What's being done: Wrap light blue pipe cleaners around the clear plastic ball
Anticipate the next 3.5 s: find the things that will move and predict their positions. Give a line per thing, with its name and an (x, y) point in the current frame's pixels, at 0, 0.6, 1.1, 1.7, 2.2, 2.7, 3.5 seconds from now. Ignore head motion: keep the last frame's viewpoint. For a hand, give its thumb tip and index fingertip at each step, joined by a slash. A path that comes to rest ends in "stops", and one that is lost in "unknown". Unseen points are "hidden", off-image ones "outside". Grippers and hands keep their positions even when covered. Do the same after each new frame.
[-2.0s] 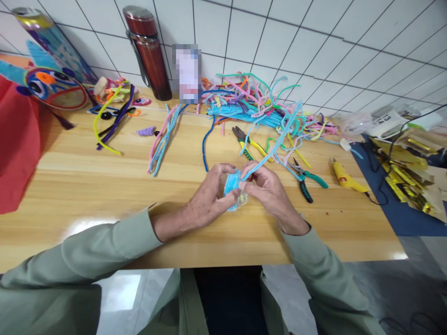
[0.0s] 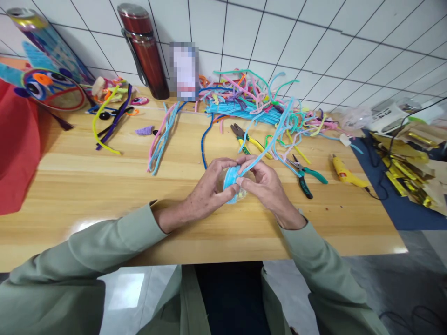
light blue pipe cleaner strands: (272, 143) (274, 146) (265, 143) (263, 142) (263, 142) (264, 143) (242, 135)
left hand: (240, 188)/(240, 167) (238, 188)/(239, 167) (238, 189)/(240, 169) (237, 191)/(241, 171) (239, 193)/(243, 170) (241, 186)/(238, 166) (234, 178)/(229, 162)

